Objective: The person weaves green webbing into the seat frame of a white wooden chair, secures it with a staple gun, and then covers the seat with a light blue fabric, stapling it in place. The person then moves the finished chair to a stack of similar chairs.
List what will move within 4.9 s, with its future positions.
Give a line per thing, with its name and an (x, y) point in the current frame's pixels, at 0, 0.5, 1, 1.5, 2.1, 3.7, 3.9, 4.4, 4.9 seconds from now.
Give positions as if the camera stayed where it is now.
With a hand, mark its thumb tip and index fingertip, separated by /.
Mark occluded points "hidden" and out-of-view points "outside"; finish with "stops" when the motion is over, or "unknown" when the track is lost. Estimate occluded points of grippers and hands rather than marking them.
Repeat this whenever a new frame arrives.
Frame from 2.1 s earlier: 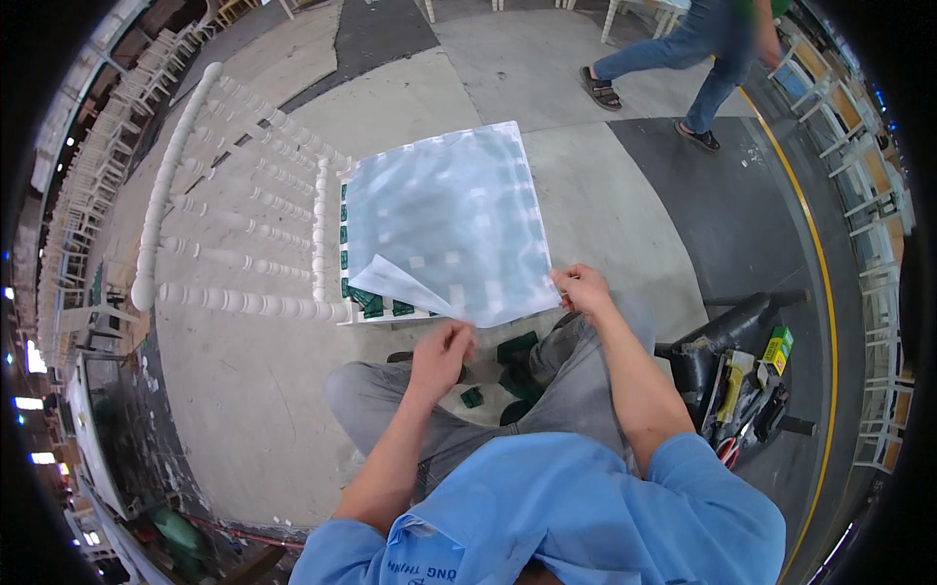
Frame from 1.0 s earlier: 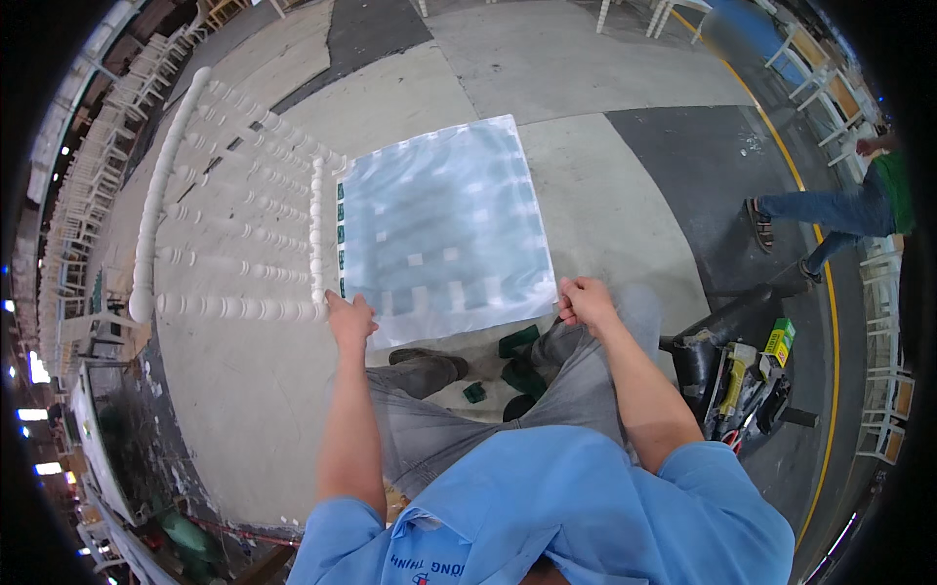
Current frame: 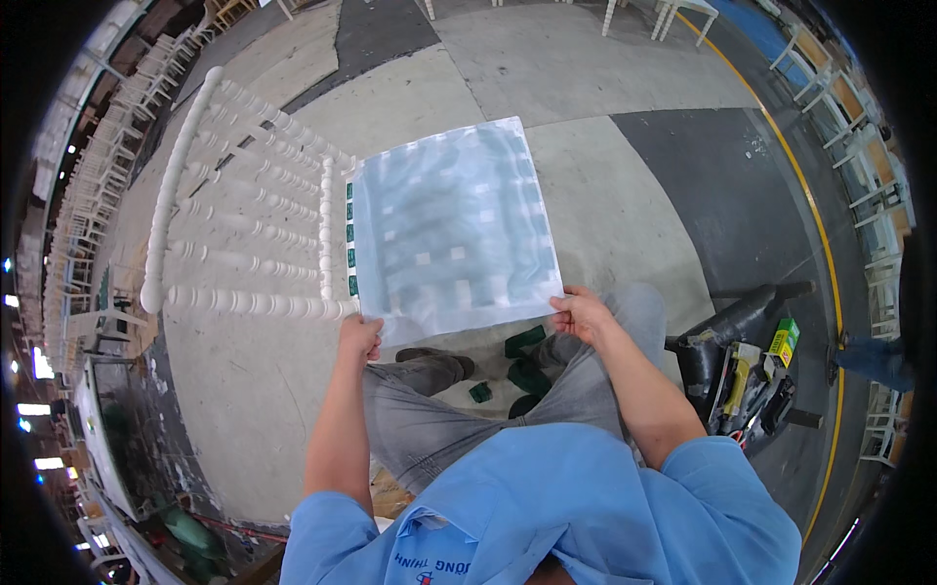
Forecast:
left hand: (379, 319)/(377, 326) (371, 321)/(369, 325) (366, 313)/(368, 316) (359, 303)/(349, 290) (344, 293)/(342, 277) (539, 298)/(539, 294) (541, 297)/(541, 291) (548, 300)/(547, 295) (549, 301)/(548, 294)
right hand: (546, 296)/(553, 291) (553, 290)/(559, 291) (553, 287)/(553, 280) (559, 276)/(554, 273) (549, 283)/(545, 275) (557, 297)/(556, 284) stops

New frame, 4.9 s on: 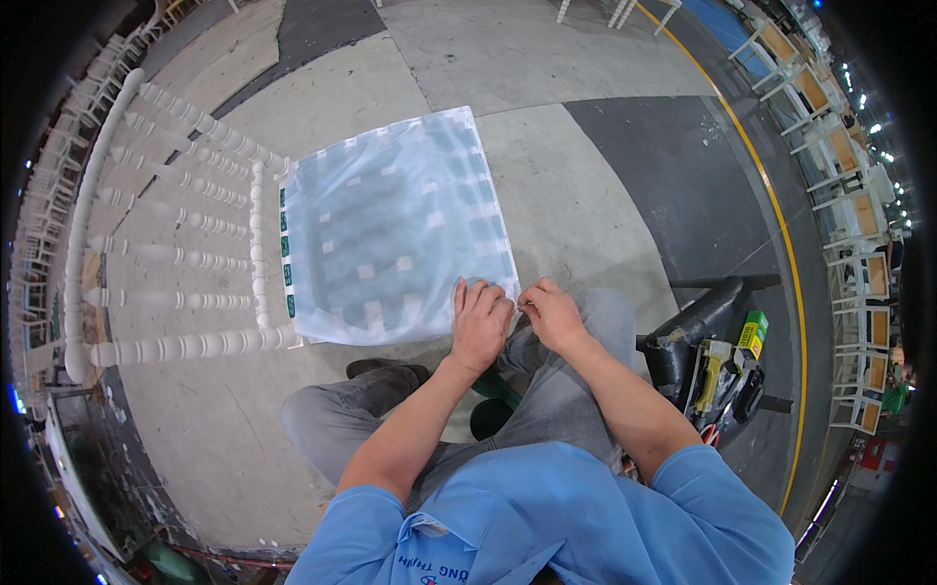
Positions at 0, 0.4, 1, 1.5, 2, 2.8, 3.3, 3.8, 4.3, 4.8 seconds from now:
white spindle-back wooden chair with green webbing: (258, 249) (258, 249) (258, 249) (258, 249) (258, 249) (258, 249) (252, 256) (250, 224) stops
light blue fabric sheet: (397, 230) (395, 233) (406, 231) (392, 231) (394, 232) (391, 236) (385, 230) (381, 258) stops
yellow pneumatic staple gun: (709, 374) (709, 374) (712, 377) (700, 286) (543, 291) (549, 270) (643, 302) (605, 315) (604, 300) (609, 311)
left hand: (512, 311)/(511, 303) (506, 327)/(513, 306) (502, 331)/(515, 305) (502, 331)/(516, 304) (505, 335)/(520, 303) (507, 346)/(513, 311) (387, 294)/(397, 288) (349, 313)/(367, 308) (345, 340)/(358, 360) (338, 338)/(338, 332)
right hand: (524, 307)/(522, 302) (559, 314)/(558, 300) (701, 378)/(707, 371) (682, 296)/(684, 274) (559, 316)/(529, 287) (565, 298)/(539, 261) (638, 324)/(631, 265) (599, 330)/(594, 262) (593, 324)/(589, 268) (596, 329)/(592, 272)

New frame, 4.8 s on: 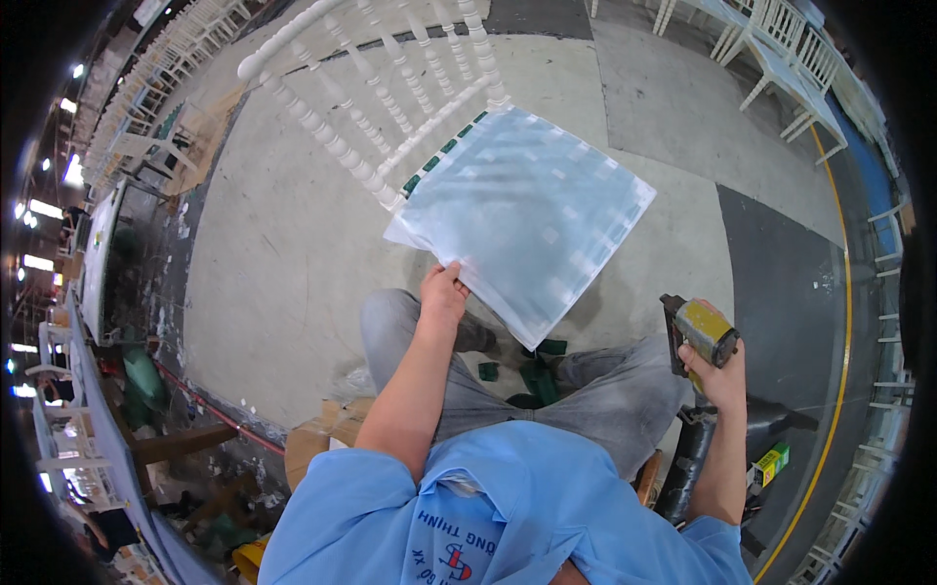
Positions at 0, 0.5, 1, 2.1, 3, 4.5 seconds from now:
light blue fabric sheet: (524, 221) (527, 215) (534, 217) (516, 215) (507, 210) (500, 206)
yellow pneumatic staple gun: (700, 333) (679, 317) (682, 321) (568, 251) (511, 294) (448, 222)
left hand: (453, 258)/(455, 255) (460, 234)/(460, 231) (427, 206)/(428, 206) (480, 280)/(473, 291) (486, 283)/(478, 295) (439, 232)/(435, 243)
right hand: (679, 351)/(693, 308) (661, 344)/(674, 295) (661, 345)/(676, 298) (579, 282)/(556, 230) (540, 292)/(493, 292) (482, 243)/(446, 224)

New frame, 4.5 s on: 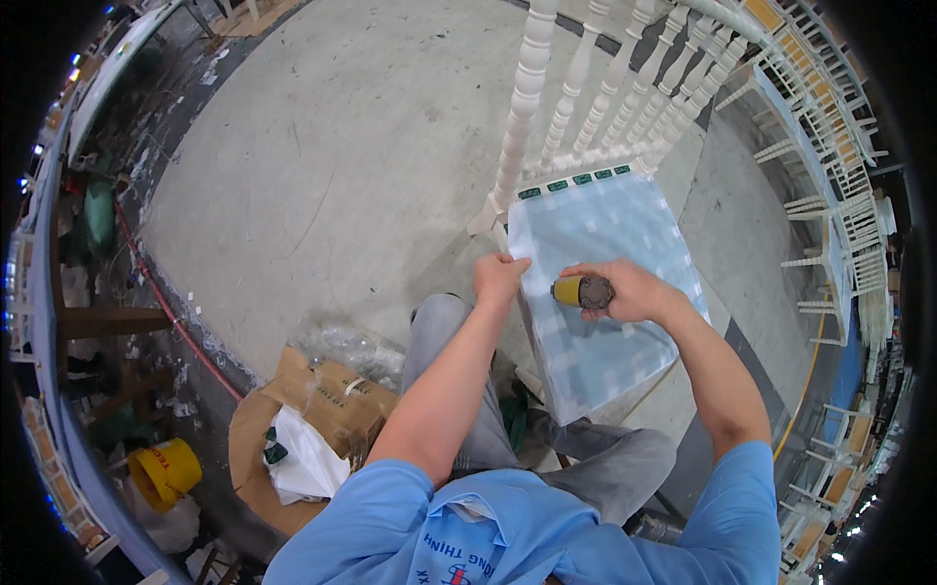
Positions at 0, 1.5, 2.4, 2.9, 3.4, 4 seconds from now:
light blue fabric sheet: (603, 278) (603, 290) (574, 272) (599, 289) stops
yellow pneumatic staple gun: (584, 291) (555, 237) (620, 243) (621, 253) stops
left hand: (531, 261)/(519, 268) (518, 237)/(508, 239) (525, 229)/(521, 231) (512, 230)/(515, 229) (515, 226)/(517, 230) (515, 234)/(510, 236)
right hand: (589, 321)/(565, 278) (564, 272)/(537, 232) (624, 226)/(618, 235) (629, 216)/(627, 210) (536, 229)/(518, 221) (525, 227)/(526, 222)

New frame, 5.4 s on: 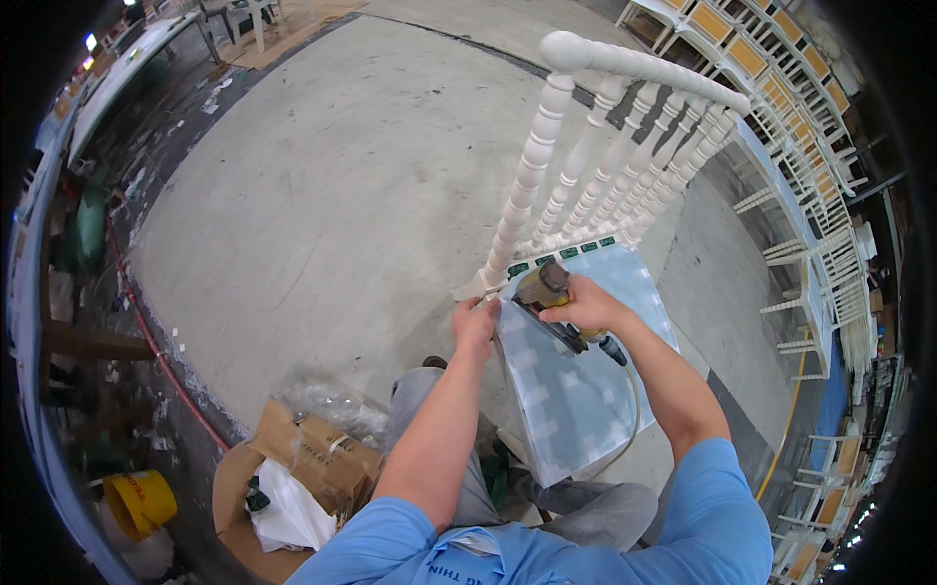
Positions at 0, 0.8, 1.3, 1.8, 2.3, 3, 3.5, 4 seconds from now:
white spindle-back wooden chair with green webbing: (571, 238) (571, 238) (575, 235) (575, 236) (590, 240) (614, 256) stops
light blue fabric sheet: (581, 358) (581, 361) (585, 356) (593, 353) (604, 363) (614, 371) stops
yellow pneumatic staple gun: (553, 300) (526, 292) (613, 334) (658, 382) (768, 486) (733, 573) outside outside
left hand: (496, 298)/(481, 296) (500, 299)/(485, 298) (512, 316)/(505, 296) (518, 299)/(506, 271) (528, 312)/(509, 278) (618, 259)/(617, 232) (634, 318)/(635, 292) (679, 564)/(672, 567)
right hand: (545, 319)/(541, 293) (531, 319)/(521, 286) (598, 336)/(596, 325) (643, 394)/(646, 372) (755, 482)/(763, 474) (738, 568)/(737, 562) outside (710, 576)/(711, 549)

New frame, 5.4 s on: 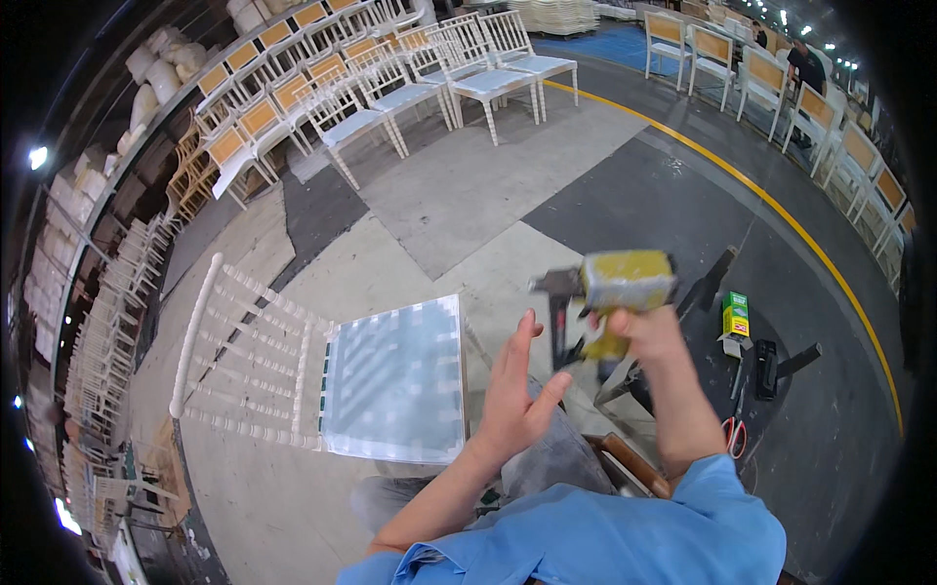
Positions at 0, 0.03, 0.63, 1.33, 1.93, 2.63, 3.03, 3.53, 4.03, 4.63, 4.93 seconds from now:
white spindle-back wooden chair with green webbing: (300, 386) (300, 386) (300, 386) (300, 386) (303, 376) (311, 352) (362, 261) (449, 156) (442, 76) (396, 75) (399, 80)
light blue fabric sheet: (395, 380) (395, 380) (395, 380) (395, 380) (397, 382) (406, 373) (443, 353) (489, 241) (499, 145) (425, 116) (430, 118)
yellow pneumatic staple gun: (608, 297) (619, 287) (708, 347) (721, 361) hidden hidden hidden hidden hidden hidden hidden
left hand: (557, 377)/(532, 323) (554, 378)/(534, 324) (407, 462)/(398, 446) (197, 405)/(193, 398) (176, 380)/(185, 404) (212, 363)/(206, 364) (250, 259)/(244, 250) (340, 86)/(348, 79) (346, 40)/(346, 30) (340, 47)/(338, 42) (350, 55)/(348, 53)
right hand: (613, 318)/(597, 284) (621, 306)/(612, 271) (692, 321)/(697, 331) (641, 348)/(644, 330) (514, 405)/(519, 385) (371, 297)/(385, 304) (418, 89)/(398, 117) (590, 14)/(570, 25) outside outside/(430, 1) (423, 8)/(418, 14)

